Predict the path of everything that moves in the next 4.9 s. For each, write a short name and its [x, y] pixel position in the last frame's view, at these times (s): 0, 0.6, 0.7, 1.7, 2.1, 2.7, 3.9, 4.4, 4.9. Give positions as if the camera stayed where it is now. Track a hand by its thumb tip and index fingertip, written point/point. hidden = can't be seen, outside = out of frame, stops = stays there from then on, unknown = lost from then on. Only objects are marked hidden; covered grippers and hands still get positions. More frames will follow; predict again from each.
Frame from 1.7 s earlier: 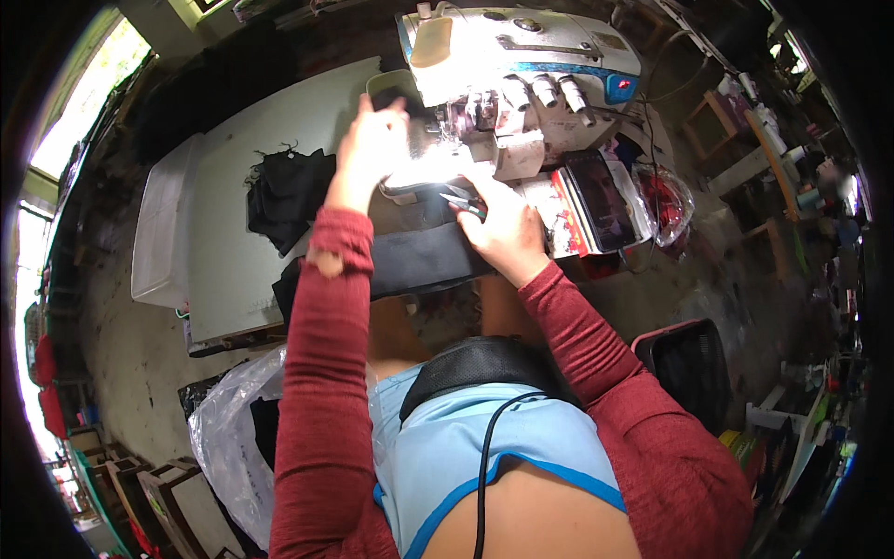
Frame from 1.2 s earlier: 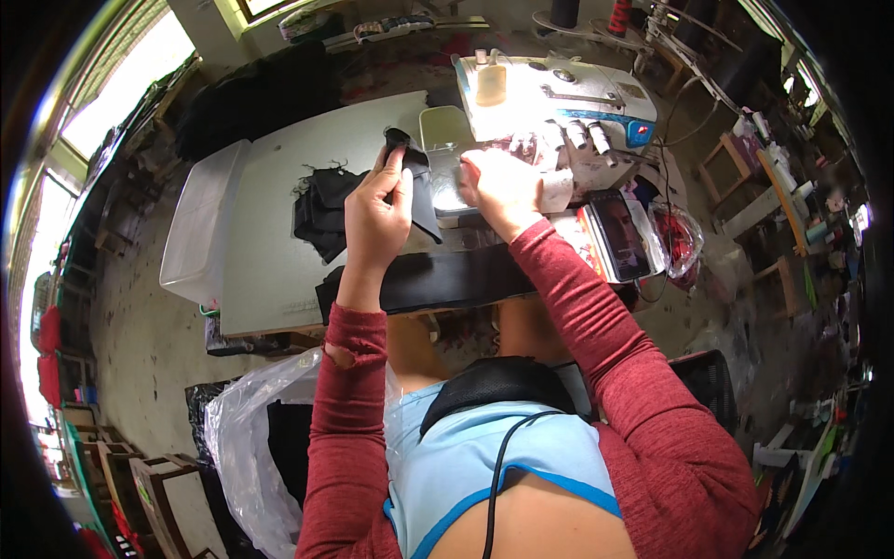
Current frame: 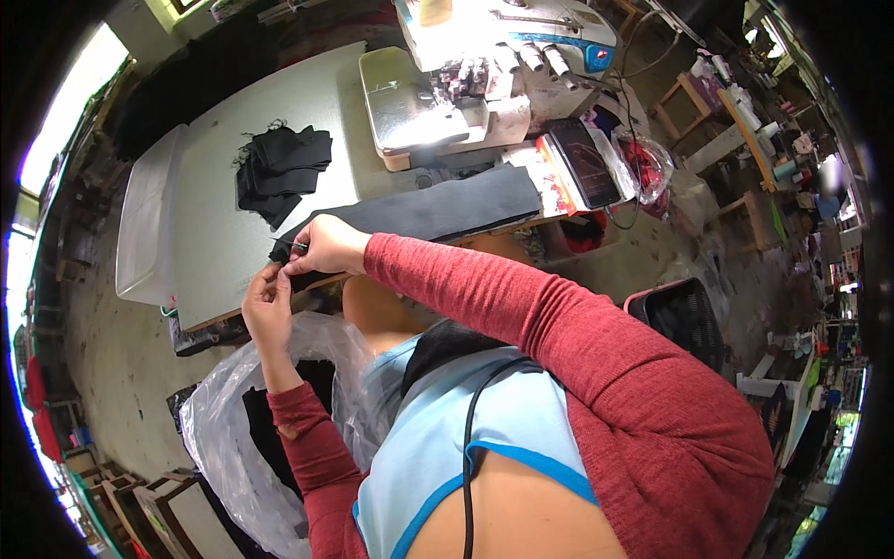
thread snips: [293, 246] [303, 228] [309, 221] [530, 180] [536, 184] [472, 124] [467, 144] [416, 110] [309, 246]
dark fabric strip: [412, 212] [406, 213] [414, 210] [459, 206] [485, 227] [421, 149] [352, 101] [318, 98] [300, 139]
left hand: [283, 271]/[279, 268] [283, 261]/[282, 261] [277, 261]/[275, 262] [413, 210]/[392, 213] [447, 275]/[463, 261] [403, 129]/[399, 104] [352, 92]/[343, 82] [307, 100]/[292, 83] [277, 269]/[282, 266]
right hand: [289, 276]/[303, 266] [292, 255]/[303, 255] [297, 247]/[308, 250] [520, 187]/[524, 180] [536, 189]/[529, 164] [461, 142]/[459, 139] [452, 148]/[455, 121] [414, 116]/[414, 100] [297, 259]/[305, 267]

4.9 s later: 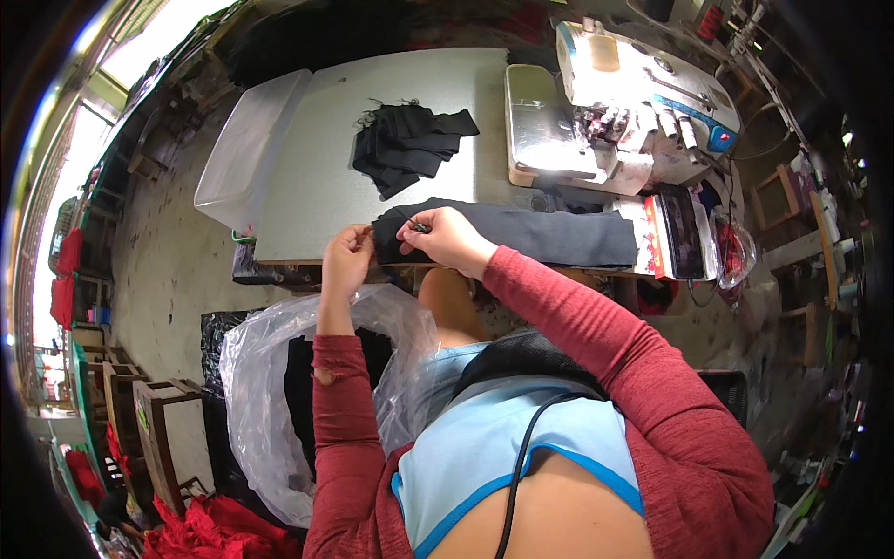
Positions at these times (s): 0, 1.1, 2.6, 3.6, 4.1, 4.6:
thread snips: [418, 226] [638, 234] [604, 165] [573, 200] [570, 142] [550, 174]
dark fabric strip: [506, 233] [558, 240] [552, 166] [552, 165] [510, 107] [408, 105]
left hand: [374, 236]/[379, 235] [398, 217]/[393, 209] [536, 152]/[534, 129] [548, 146]/[549, 121] [495, 121]/[492, 102] [375, 113]/[367, 100]
right hand: [403, 235]/[406, 244] [623, 238]/[627, 244] [583, 177]/[586, 177] [582, 208]/[581, 172] [573, 149]/[572, 136] [531, 179]/[541, 159]

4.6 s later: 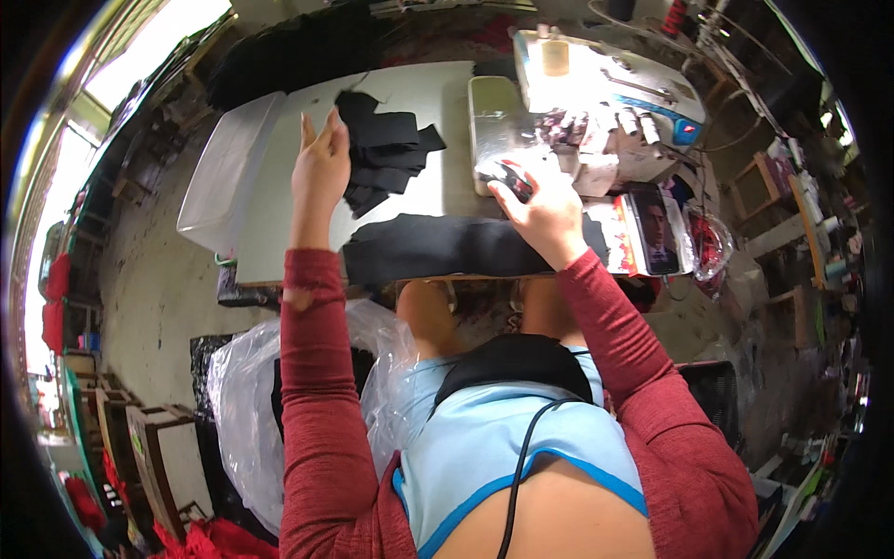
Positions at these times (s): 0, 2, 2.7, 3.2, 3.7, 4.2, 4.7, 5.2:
thread snips: [511, 180] [601, 233] [607, 233] [561, 166] [541, 205] [559, 189] [534, 156] [398, 245]
dark fabric strip: [372, 123] [404, 138] [404, 138] [404, 138] [404, 138] hidden hidden hidden
dark fabric strip: [461, 246] [526, 244] [543, 253] [517, 182] [517, 178] [455, 133] [424, 132] [399, 138]
dark fabric strip: hidden hidden hidden [516, 246] [516, 246] [516, 246] [516, 246] [478, 243]
left hand: [340, 133]/[333, 121] [478, 238]/[461, 239] [502, 271]/[512, 262] [519, 198]/[527, 171] [521, 186]/[525, 156] [452, 113]/[450, 100] [401, 110]/[396, 82] [346, 257]/[350, 255]
right hand: [493, 187]/[502, 166] [593, 240]/[599, 240] [605, 243]/[593, 229] [549, 183]/[553, 180] [549, 207]/[541, 168] [541, 190]/[545, 167] [519, 156]/[521, 143] [384, 254]/[392, 258]

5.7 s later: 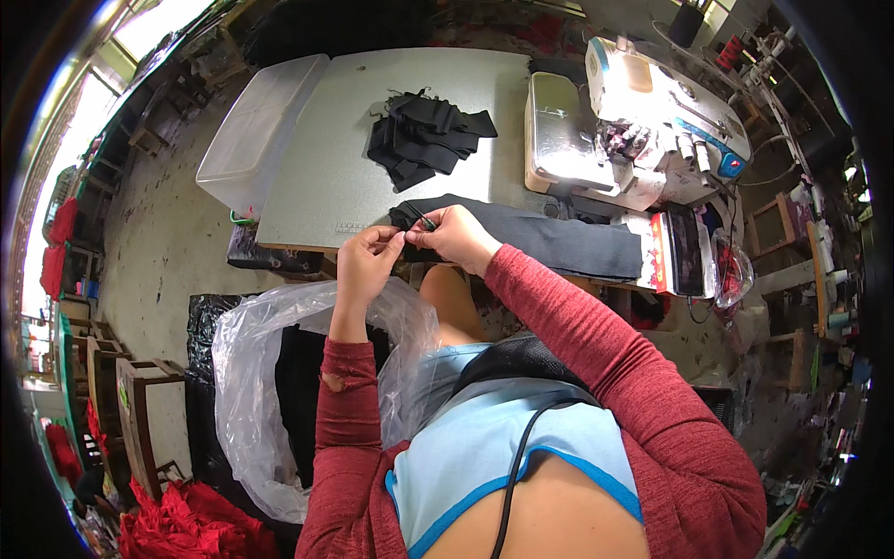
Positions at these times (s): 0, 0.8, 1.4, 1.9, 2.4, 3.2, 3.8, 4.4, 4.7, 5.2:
thread snips: [422, 221] [641, 248] [640, 249] [659, 235] [615, 186] [583, 211] [586, 145] [445, 224] [414, 224] [426, 219]
dark fabric strip: [517, 235] [559, 245] [578, 246] [579, 234] [568, 190] [534, 115] [507, 127] [448, 117] stops
dark fabric strip: hidden hidden hidden [554, 251] [554, 251] [554, 251] [554, 251] [519, 239] stops
left hand: [400, 236]/[399, 234] [480, 216]/[470, 219] [565, 257]/[560, 236] [529, 229]/[555, 221] [573, 208]/[584, 177] [543, 122]/[540, 108] [506, 97]/[509, 76] [379, 230]/[382, 230] [395, 233]/[394, 228] [390, 232]/[385, 232]
right hand: [406, 236]/[415, 244] [632, 250]/[635, 256] [630, 251]/[638, 231] [639, 243]/[636, 229] [603, 197]/[605, 188] [585, 214]/[593, 184] [583, 144]/[586, 137] [439, 231]/[442, 232] [402, 234]/[411, 237] [418, 231]/[421, 238]

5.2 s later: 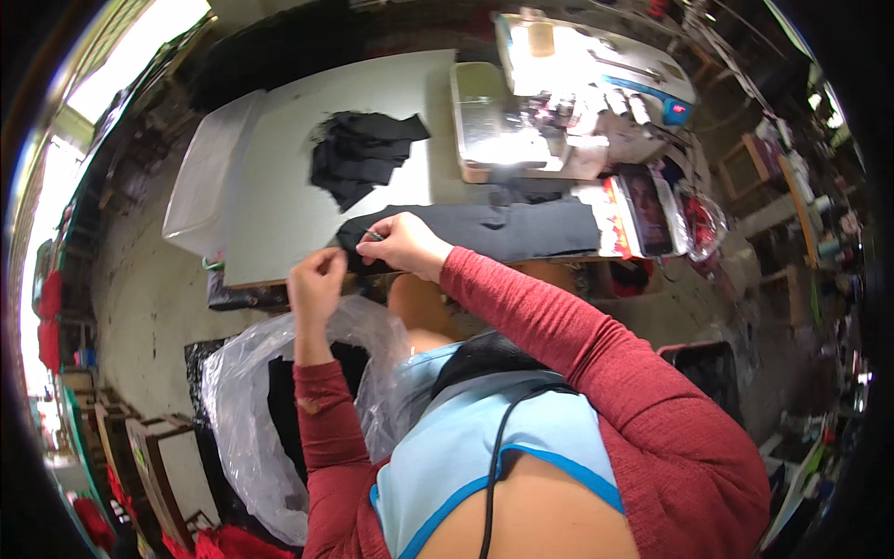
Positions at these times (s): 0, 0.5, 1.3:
thread snips: [372, 235] [383, 230] [603, 213]
dark fabric strip: [472, 229] [480, 233] [514, 236]
left hand: [342, 254]/[339, 254] [364, 249]/[358, 249] [415, 226]/[406, 233]
right hand: [365, 249]/[371, 254] [370, 246]/[380, 244] [591, 218]/[595, 218]

